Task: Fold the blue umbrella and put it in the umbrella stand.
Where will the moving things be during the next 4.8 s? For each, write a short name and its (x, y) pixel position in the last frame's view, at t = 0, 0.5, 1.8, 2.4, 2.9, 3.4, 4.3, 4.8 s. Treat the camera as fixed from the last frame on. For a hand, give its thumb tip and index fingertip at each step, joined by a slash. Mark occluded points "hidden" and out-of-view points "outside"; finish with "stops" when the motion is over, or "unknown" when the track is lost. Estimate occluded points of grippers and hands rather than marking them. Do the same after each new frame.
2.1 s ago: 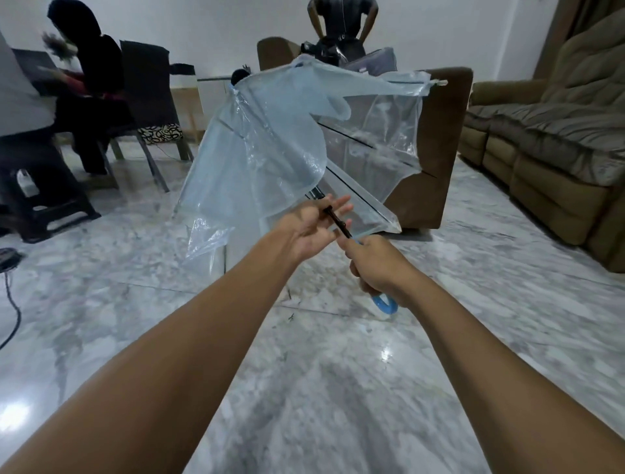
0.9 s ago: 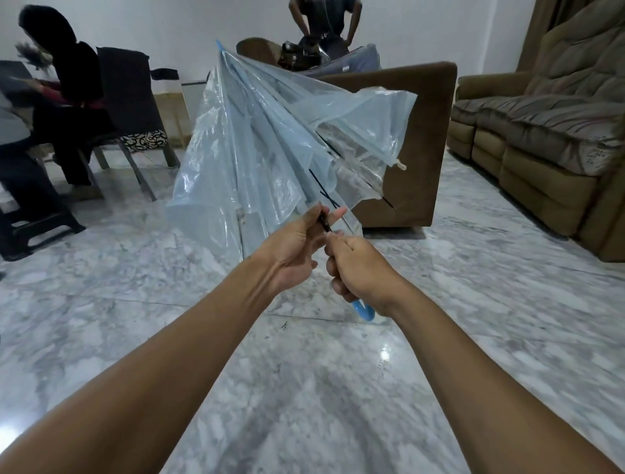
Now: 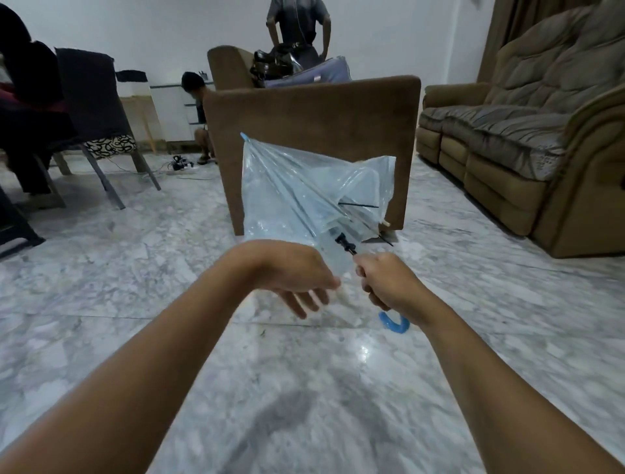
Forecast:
translucent blue umbrella with hooked handle: (308, 205) (313, 131) hidden hidden hidden hidden hidden hidden
left hand: (337, 280)/(335, 288) (299, 184)/(304, 115) unknown
right hand: (356, 259)/(361, 274) (405, 127)/(445, 154) unknown

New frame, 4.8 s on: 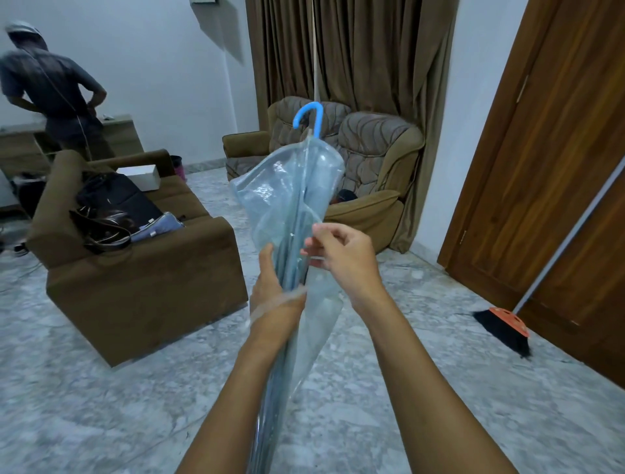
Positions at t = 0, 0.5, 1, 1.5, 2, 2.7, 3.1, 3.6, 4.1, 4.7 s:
translucent blue umbrella with hooked handle: (291, 274) (295, 277) (310, 269) (311, 267) (308, 270) (300, 274) (315, 269) (294, 269) (289, 278) (289, 279)
left hand: (308, 278)/(276, 240) (306, 283)/(279, 246) (315, 261)/(304, 245) (316, 261)/(278, 235) (302, 250)/(306, 245) (303, 270)/(283, 230) (307, 254)/(306, 231) (298, 230)/(288, 235) (262, 214)/(269, 227) (292, 228)/(286, 224)
right hand: (314, 226)/(308, 234) (336, 221)/(326, 242) (334, 219)/(318, 234) (328, 229)/(326, 244) (321, 228)/(324, 244) (329, 216)/(332, 231) (327, 216)/(337, 235) (288, 241)/(302, 258) (274, 258)/(288, 266) (279, 274)/(285, 275)

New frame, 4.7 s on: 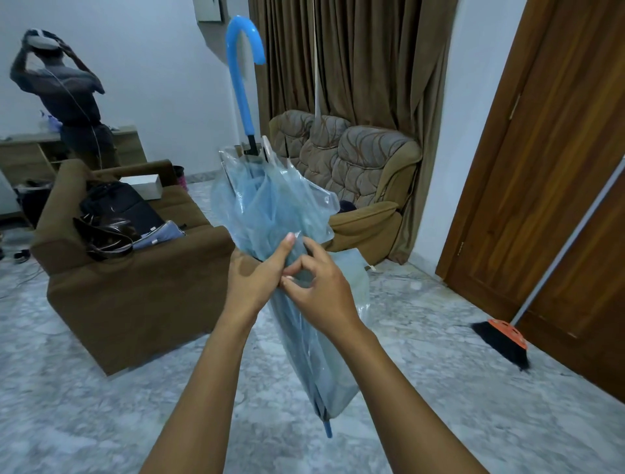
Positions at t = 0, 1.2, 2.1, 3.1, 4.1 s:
translucent blue umbrella with hooked handle: (290, 283) (300, 299) (308, 301) (311, 303) (290, 316)
left hand: (294, 234)/(288, 231) (294, 247)/(284, 240) (310, 268)/(287, 243) (328, 288)/(304, 253) (300, 276)/(279, 257)
right hand: (280, 278)/(286, 280) (308, 260)/(304, 254) (347, 206)/(349, 199) (320, 194)/(334, 195) (327, 216)/(324, 212)

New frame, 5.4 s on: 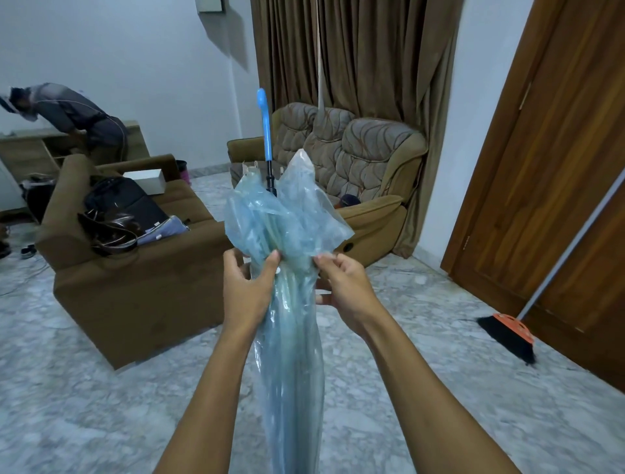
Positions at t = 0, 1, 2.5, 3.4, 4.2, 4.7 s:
translucent blue umbrella with hooked handle: (286, 313) (303, 308) (304, 304) (302, 308) (303, 310) (315, 305)
left hand: (279, 251)/(258, 248) (310, 286)/(290, 252) (314, 282)/(289, 253) (311, 288)/(291, 261) (307, 281)/(290, 255) (309, 282)/(290, 255)
right hand: (314, 254)/(305, 260) (335, 264)/(336, 267) (303, 260)/(305, 256) (306, 261)/(306, 266) (314, 264)/(321, 258) (331, 264)/(334, 279)

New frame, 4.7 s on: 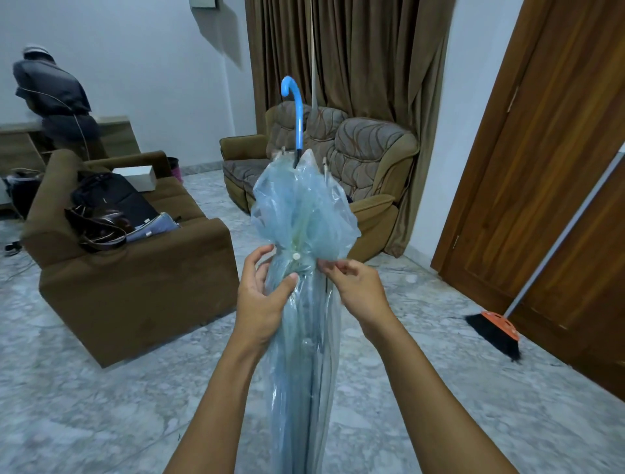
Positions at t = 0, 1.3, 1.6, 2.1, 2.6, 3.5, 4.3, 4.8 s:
translucent blue umbrella with hooked handle: (303, 298) (422, 281) (520, 281) outside outside outside outside outside
left hand: (297, 275)/(278, 249) (415, 227)/(421, 223) (536, 225)/(504, 253) outside outside outside outside outside
right hand: (319, 258)/(322, 273) (439, 256)/(441, 268) (536, 265)/(550, 281) outside outside outside outside outside

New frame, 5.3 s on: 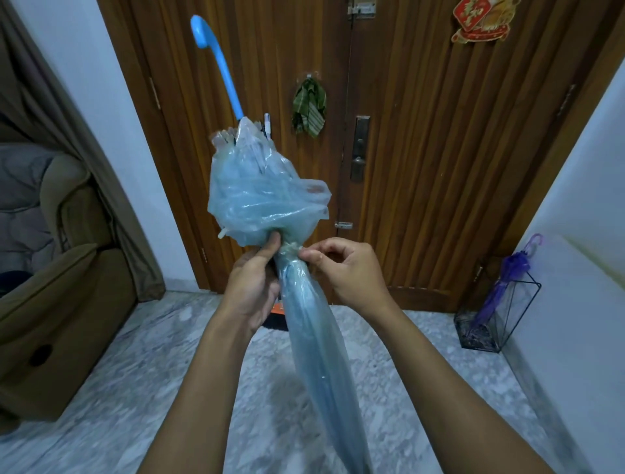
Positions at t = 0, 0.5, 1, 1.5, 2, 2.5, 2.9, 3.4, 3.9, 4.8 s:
translucent blue umbrella with hooked handle: (295, 276) (294, 279) (295, 279) (299, 282) (304, 283) (310, 287) (314, 290) (320, 296) (317, 295) (418, 249)
left hand: (278, 233)/(292, 232) (285, 238)/(297, 243) (286, 243)/(290, 240) (287, 243)/(295, 244) (293, 247)/(300, 245) (301, 253)/(309, 249) (308, 258)/(316, 257) (313, 249)/(313, 259) (320, 211)/(305, 200) (409, 230)/(418, 242)
right hand: (303, 253)/(305, 257) (303, 261)/(302, 256) (306, 257)/(306, 255) (312, 258)/(307, 260) (318, 257)/(314, 260) (321, 267)/(319, 270) (321, 272)/(316, 272) (298, 302)/(308, 272) (290, 296)/(301, 270) (407, 229)/(414, 223)

